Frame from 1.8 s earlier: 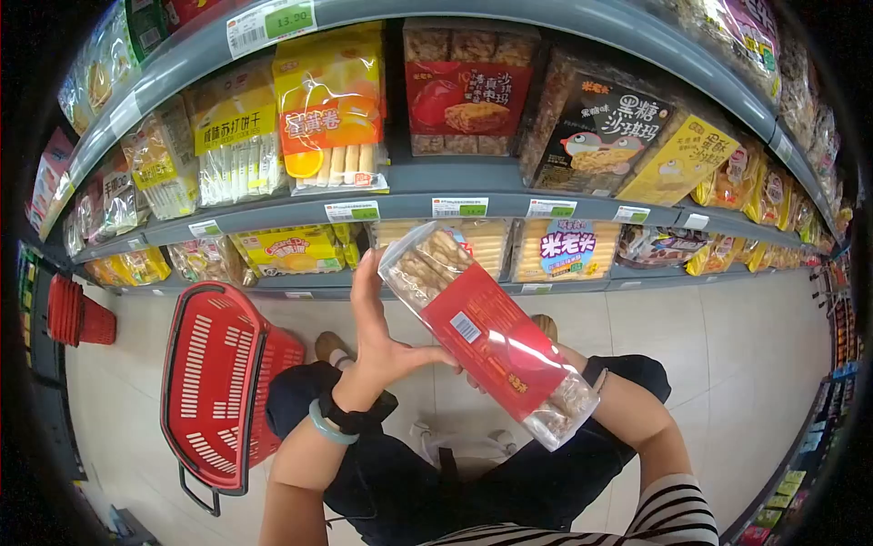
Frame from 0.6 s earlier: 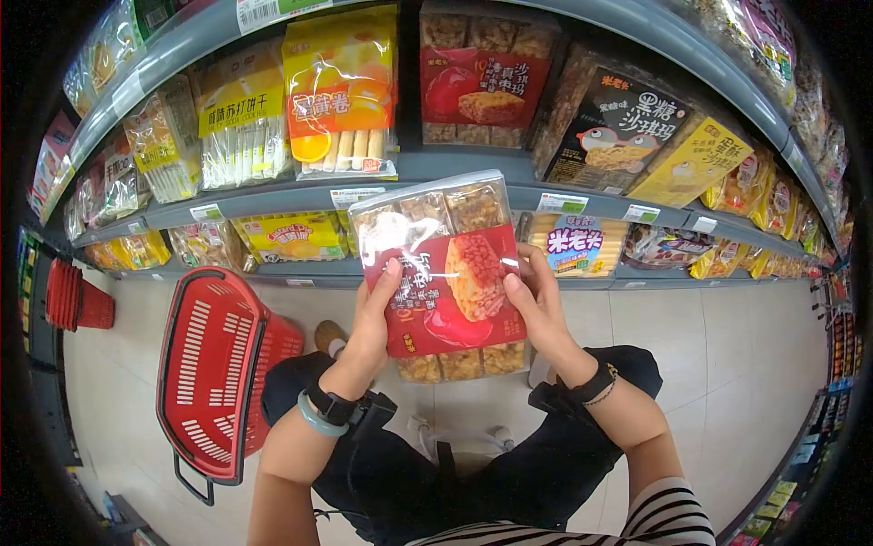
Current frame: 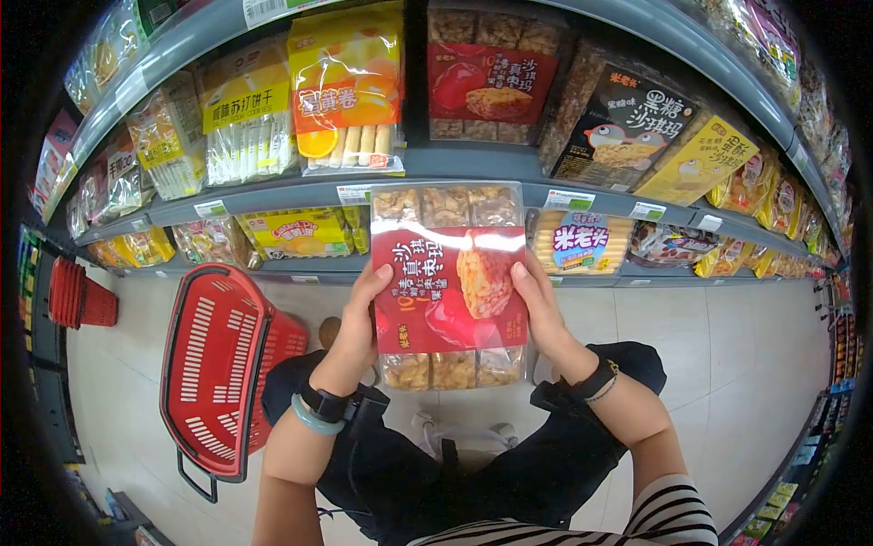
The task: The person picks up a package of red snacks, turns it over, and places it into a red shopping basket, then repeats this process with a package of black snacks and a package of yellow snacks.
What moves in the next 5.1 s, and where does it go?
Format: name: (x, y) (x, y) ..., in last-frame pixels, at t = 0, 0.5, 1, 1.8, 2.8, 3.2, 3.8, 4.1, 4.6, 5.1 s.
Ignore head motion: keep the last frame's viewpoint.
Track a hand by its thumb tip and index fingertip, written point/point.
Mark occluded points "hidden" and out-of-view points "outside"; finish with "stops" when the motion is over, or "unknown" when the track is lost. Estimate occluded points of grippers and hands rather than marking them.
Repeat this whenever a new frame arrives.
red-labeled clear snack package: (449, 285) (472, 229) (470, 248) (472, 265) (487, 254) (485, 256) (485, 256) (480, 247) (461, 244) (428, 257)
left hand: (385, 264)/(404, 250) (328, 259)/(381, 221) (359, 244)/(388, 224) (346, 234)/(419, 234) (382, 275)/(407, 248) (385, 275)/(401, 244) (387, 275)/(402, 244) (386, 275)/(398, 242) (367, 260)/(386, 236) (262, 264)/(327, 223)
right hand: (514, 263)/(500, 250) (532, 259)/(523, 233) (555, 256)/(579, 205) (550, 260)/(564, 215) (644, 271)/(587, 209) (642, 268)/(588, 210) (643, 267)/(588, 209) (633, 256)/(587, 217) (591, 231)/(538, 218) (550, 246)/(498, 252)

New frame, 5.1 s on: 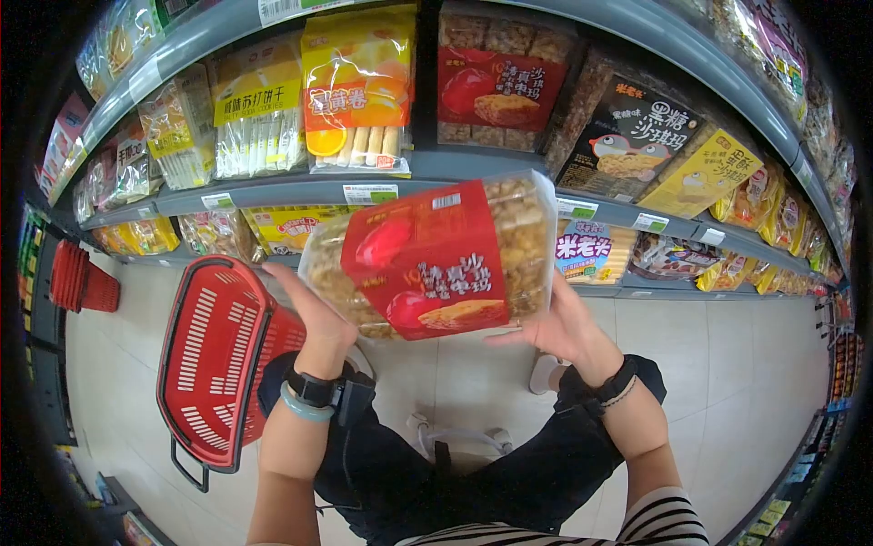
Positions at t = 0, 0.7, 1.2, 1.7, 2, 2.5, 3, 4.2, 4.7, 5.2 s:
red-labeled clear snack package: (430, 258) (441, 282) (436, 283) (444, 285) (455, 284) (449, 289) (453, 289) (469, 296) (465, 299) (438, 286)
left hand: (266, 257)/(332, 221) (309, 235)/(376, 231) (341, 237)/(397, 241) (359, 245)/(403, 248) (364, 245)/(402, 244) (355, 244)/(397, 245) (359, 244)/(398, 246) (335, 263)/(361, 206) (368, 259)/(406, 255) (356, 265)/(347, 226)
right hand: (550, 253)/(499, 256) (542, 267)/(510, 263) (550, 260)/(519, 246) (555, 253)/(539, 236) (568, 244)/(540, 231) (562, 246)/(532, 236) (562, 244)/(535, 233) (558, 262)/(522, 249) (564, 269)/(549, 219) (521, 282)/(508, 263)

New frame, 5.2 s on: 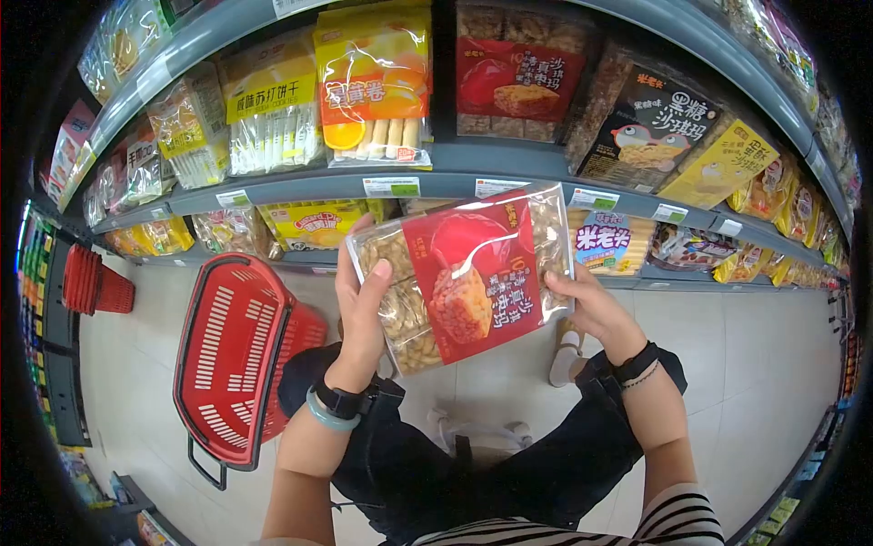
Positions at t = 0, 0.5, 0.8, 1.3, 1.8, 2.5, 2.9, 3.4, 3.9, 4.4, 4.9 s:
red-labeled clear snack package: (464, 278) (426, 279) (359, 292) (455, 251) (420, 271) (483, 329) (468, 317) (474, 299) (493, 298) stops
red-labeled clear snack package: (518, 75) (518, 75) (518, 75) (518, 75) (518, 75) (518, 75) (518, 75) (518, 75) (527, 84) (527, 132) (480, 274)
red shopping basket with black handles: (240, 358) (240, 358) (240, 358) (239, 359) (313, 341) (438, 334) (442, 327) stops
left hand: (382, 259)/(369, 220) (353, 292)/(322, 220) (290, 304)/(271, 251) (292, 323)/(282, 312) (392, 405)/(391, 388) (532, 418)/(535, 404) (505, 381)/(500, 350) (450, 310)/(453, 288) (516, 57)/(487, 15) (513, 140)/(504, 51) (439, 291)/(433, 174)
right hand: (547, 274)/(532, 255) (507, 284)/(503, 245) (437, 289)/(441, 248) (527, 268)/(527, 217) (488, 300)/(504, 236) (506, 339)/(511, 302) (498, 314)/(489, 286) (502, 306)/(491, 283) (537, 198)/(538, 194) (565, 194)/(586, 179) (534, 279)/(566, 215)

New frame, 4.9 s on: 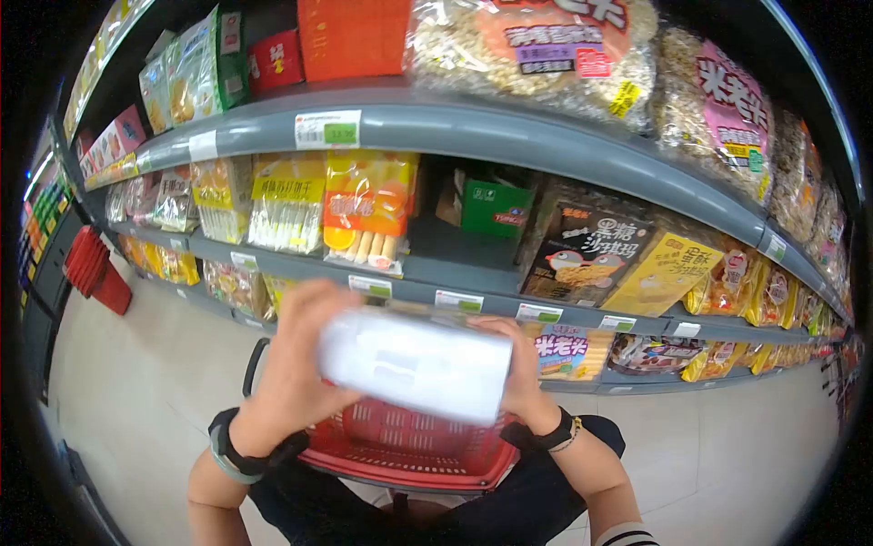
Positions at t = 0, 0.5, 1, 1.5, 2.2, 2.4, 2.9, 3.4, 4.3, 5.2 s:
red-labeled clear snack package: (416, 363) (391, 384) (376, 415) (384, 432) (389, 426) (391, 431) (377, 424) (358, 397) (340, 412) (370, 406)
left hand: (368, 364)/(358, 296) (330, 332)/(357, 328) (334, 368)/(352, 352) (347, 399)/(352, 360) (356, 394)/(356, 360) (358, 404)/(356, 363) (351, 401)/(355, 365) (325, 362)/(358, 375) (313, 364)/(360, 378) (337, 377)/(363, 387)
right hand: (461, 373)/(486, 325) (414, 395)/(421, 379) (419, 422)/(395, 417) (417, 429)/(380, 424) (414, 420)/(385, 423) (420, 426)/(381, 424) (424, 424)/(392, 420) (398, 430)/(401, 389) (355, 468)/(362, 411) (431, 428)/(426, 409)

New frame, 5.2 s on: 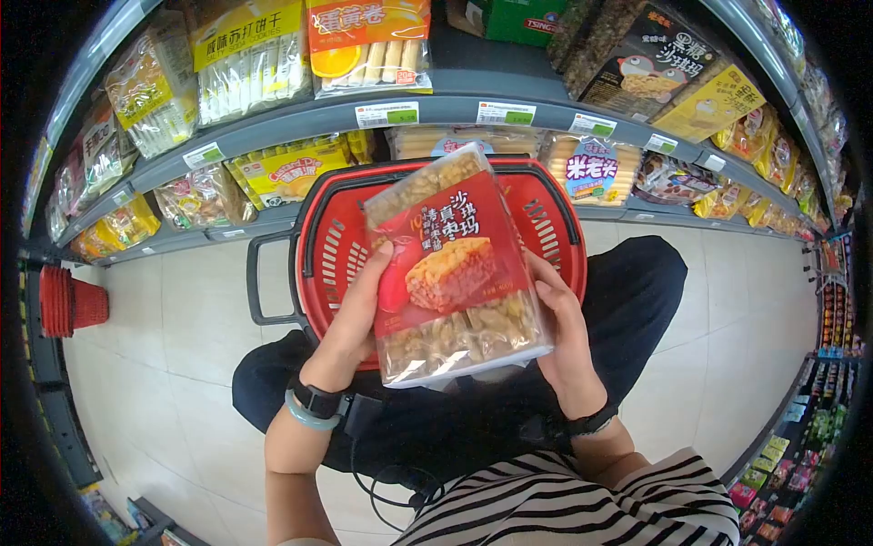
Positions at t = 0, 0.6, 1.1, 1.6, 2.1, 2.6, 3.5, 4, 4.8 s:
red-labeled clear snack package: (454, 266) (436, 267) (446, 264) (430, 233) (405, 232) (398, 236) (455, 232) stops
black-labeled snack package: (644, 64) (644, 64) (644, 64) (644, 64) (644, 64) (644, 64) (644, 64) (647, 66) (609, 147)
left hand: (388, 242)/(416, 247) (374, 245)/(374, 223) (397, 263)/(363, 213) (398, 254)/(354, 196) (378, 222)/(359, 211) (374, 248)/(367, 230) (612, 100)/(615, 36) (674, 85)/(690, 32) (698, 211)/(754, 126)
right hand: (552, 273)/(520, 251) (522, 285)/(493, 262) (544, 265)/(513, 238) (538, 230)/(479, 230) (434, 223)/(430, 228) (425, 247)/(435, 226) (685, 91)/(695, 80) (697, 117)/(708, 112) (651, 202)/(648, 133)

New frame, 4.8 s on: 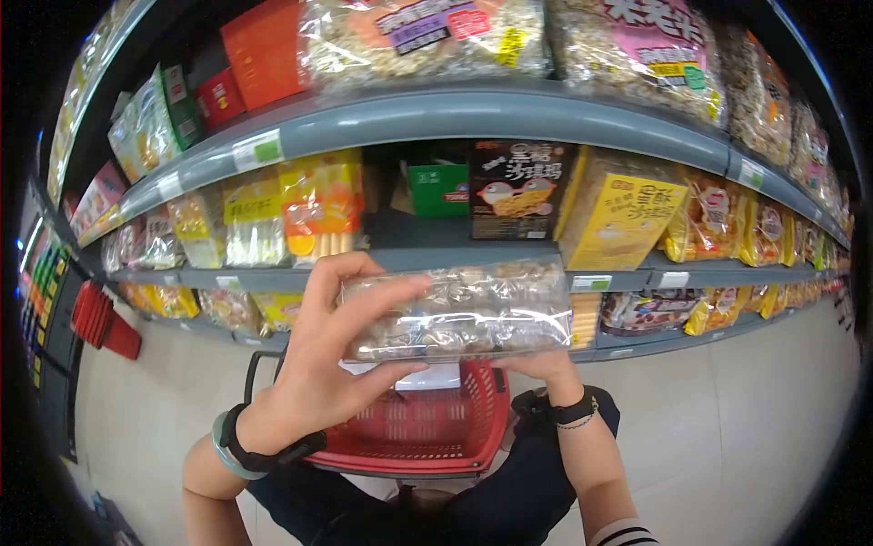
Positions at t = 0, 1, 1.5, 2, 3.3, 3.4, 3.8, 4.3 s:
black-labeled snack package: (457, 311) (428, 352) (422, 370) (420, 365) (463, 381) (465, 382) (415, 391) (407, 392)
left hand: (410, 365)/(425, 285) (358, 355)/(392, 355) (350, 362)/(394, 366) (352, 388)/(356, 360) (397, 391)/(352, 352) (398, 393)/(398, 370) (341, 370)/(360, 358) (343, 365)/(352, 352)
right hand: (486, 355)/(507, 289) (485, 321)/(461, 317) (470, 326)/(458, 326) (462, 346)/(457, 315) (445, 347)/(410, 363) (446, 348)/(415, 365) (444, 362)/(424, 378) (431, 377)/(425, 350)

